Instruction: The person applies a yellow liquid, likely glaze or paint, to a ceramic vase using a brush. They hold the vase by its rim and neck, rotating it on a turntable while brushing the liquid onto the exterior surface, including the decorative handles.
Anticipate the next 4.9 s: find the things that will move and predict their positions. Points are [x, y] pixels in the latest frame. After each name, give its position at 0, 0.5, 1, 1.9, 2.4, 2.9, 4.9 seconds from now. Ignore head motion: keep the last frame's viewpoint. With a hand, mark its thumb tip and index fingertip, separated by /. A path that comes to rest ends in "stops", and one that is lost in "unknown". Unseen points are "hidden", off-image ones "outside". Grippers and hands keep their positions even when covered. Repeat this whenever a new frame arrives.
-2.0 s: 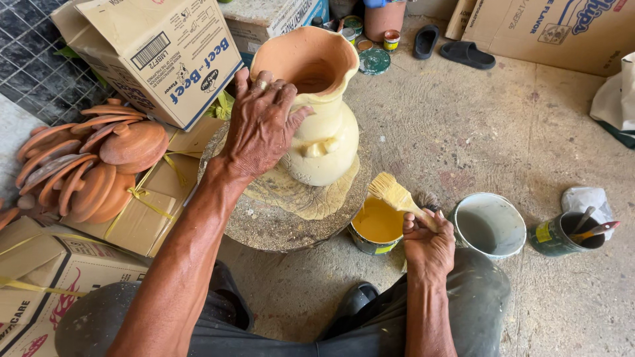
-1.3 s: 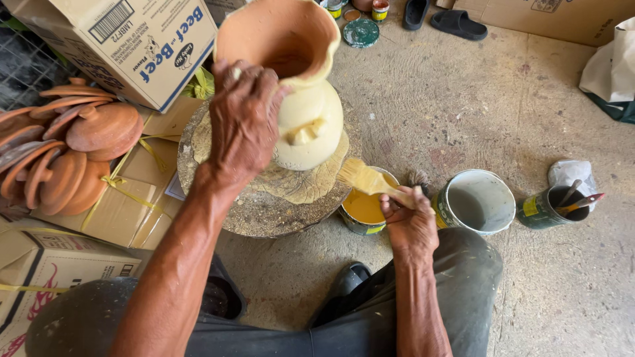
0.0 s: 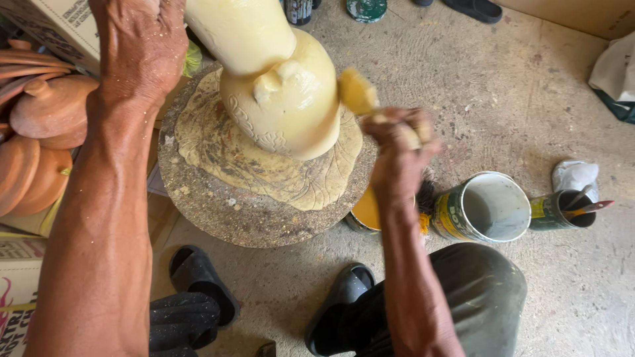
yellow-painted terracotta vase: hidden hidden hidden hidden [285, 65] [297, 70] hidden
wide yellow-coated paintbrush: [375, 111] [394, 135] [348, 170] [369, 159] [387, 160] [353, 188] [343, 82]
right hand: [386, 128]/[384, 128] [405, 151]/[405, 147] [368, 179]/[363, 184] [381, 174]/[378, 170] [401, 170]/[399, 171] [366, 194]/[364, 193] [366, 89]/[358, 97]

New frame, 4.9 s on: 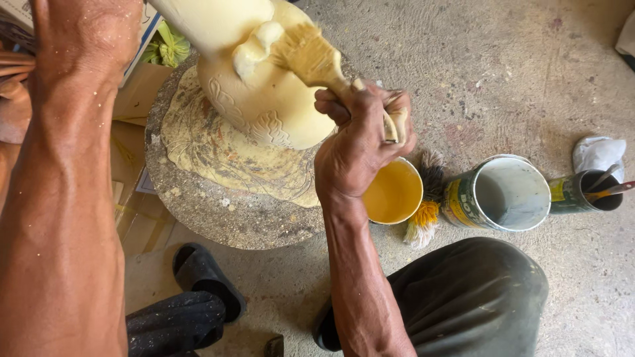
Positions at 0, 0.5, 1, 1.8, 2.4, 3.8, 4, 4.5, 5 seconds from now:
yellow-painted terracotta vase: hidden hidden hidden [251, 49] [311, 78] [257, 96] [249, 96] [239, 100] [231, 101]
wide yellow-coated paintbrush: [335, 79] [342, 55] [352, 62] [286, 168] [469, 173] [379, 179] [373, 180] [374, 177] [372, 185]
right hand: [362, 88]/[353, 96] [369, 58]/[360, 72] [376, 70]/[366, 82] [326, 174]/[319, 180] [513, 178]/[501, 181] [380, 174]/[382, 177] [375, 175]/[376, 182] [377, 173]/[374, 174] [375, 181]/[370, 182]

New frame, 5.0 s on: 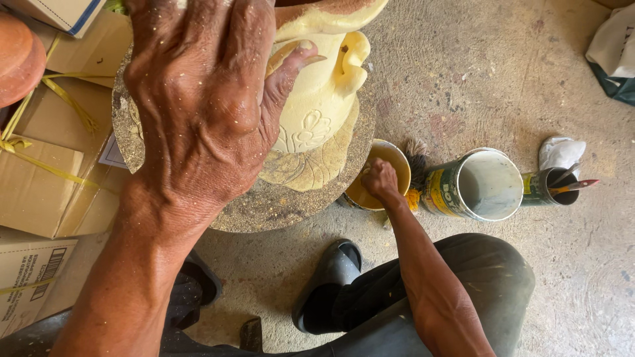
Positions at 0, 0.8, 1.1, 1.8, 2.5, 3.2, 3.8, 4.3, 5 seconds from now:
yellow-painted terracotta vase: [303, 74] [297, 81] [305, 84] [325, 79] [342, 76] [343, 64] [340, 22] [345, 17] [344, 23]
wide yellow-coated paintbrush: [367, 173] [387, 163] [411, 160] [411, 162] [423, 188] [453, 177] [499, 91] outside outside
left hand: [283, 75]/outside [290, 66]/outside [303, 63]/outside [310, 60]/outside [304, 54]/outside [324, 42]/outside outside outside outside
right hand: [370, 169]/[365, 170] [392, 144]/[387, 152] [406, 134]/[406, 146] [411, 158]/[408, 160] [422, 186]/[419, 184] [465, 162]/[462, 169] [565, 126]/[550, 118] [518, 27]/[522, 19] [563, 21]/[563, 17]

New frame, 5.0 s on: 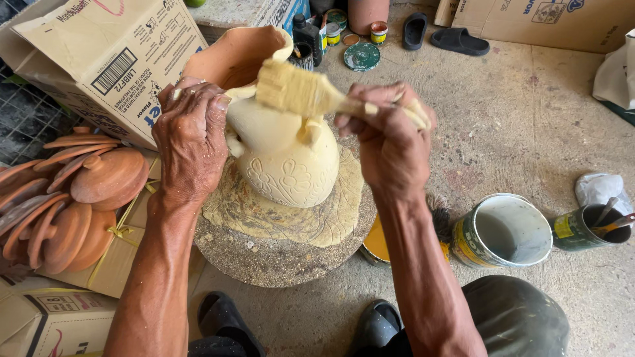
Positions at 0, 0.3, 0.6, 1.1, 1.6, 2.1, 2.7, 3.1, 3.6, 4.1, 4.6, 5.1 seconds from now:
yellow-painted terracotta vase: [275, 127] [271, 121] [267, 121] [264, 122] [257, 125] [268, 126] [270, 129] [268, 129] [283, 134] [279, 138] [278, 135] [275, 130]
wide yellow-coated paintbrush: [332, 99] [334, 97] [345, 93] [347, 115] [329, 141] [323, 169] [315, 187] [341, 186] [363, 173] [363, 161] [380, 181] [366, 194]
left hand: [223, 97]/[223, 96] [222, 94]/[223, 95] [225, 94]/[226, 95] [232, 94]/[229, 93] [234, 93]/[229, 94] [253, 83]/[243, 93] [250, 82]/[239, 89] [248, 77]/[237, 82] [241, 82]/[244, 77] [235, 87]/[240, 79] [229, 83]/[232, 81] [217, 82]/[214, 86]
right hand: [377, 104]/[373, 103] [366, 108]/[361, 113] [365, 106]/[361, 106] [370, 123]/[363, 124] [343, 151]/[337, 159] [345, 177]/[336, 182] [335, 193]/[329, 194] [356, 194]/[346, 201] [383, 187]/[378, 183] [373, 173]/[369, 172] [389, 193]/[383, 192] [379, 199]/[375, 203]

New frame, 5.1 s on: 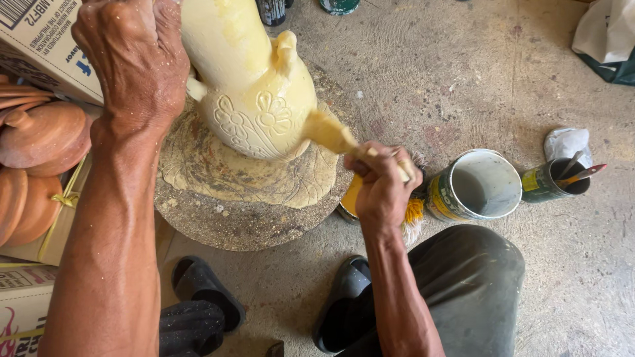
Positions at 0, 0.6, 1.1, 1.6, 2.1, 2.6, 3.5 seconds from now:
yellow-painted terracotta vase: [244, 69] [250, 73] [253, 69] [253, 69] [251, 69] [262, 72] [256, 89]
wide yellow-coated paintbrush: [353, 147] [357, 145] [361, 146] [339, 173] [354, 150] [385, 163] [373, 165]
left hand: [161, 2]/[160, 10] [154, 19]/[141, 6] [160, 20]/[150, 10] [159, 20]/[149, 14] [167, 5]/[164, 8] [228, 35]/[219, 42] [177, 72]/[140, 49]
right hand: [368, 152]/[362, 156] [368, 160]/[365, 159] [371, 159]/[370, 157] [351, 175]/[349, 173] [364, 156]/[364, 154] [408, 169]/[405, 171] [406, 173]/[403, 168]

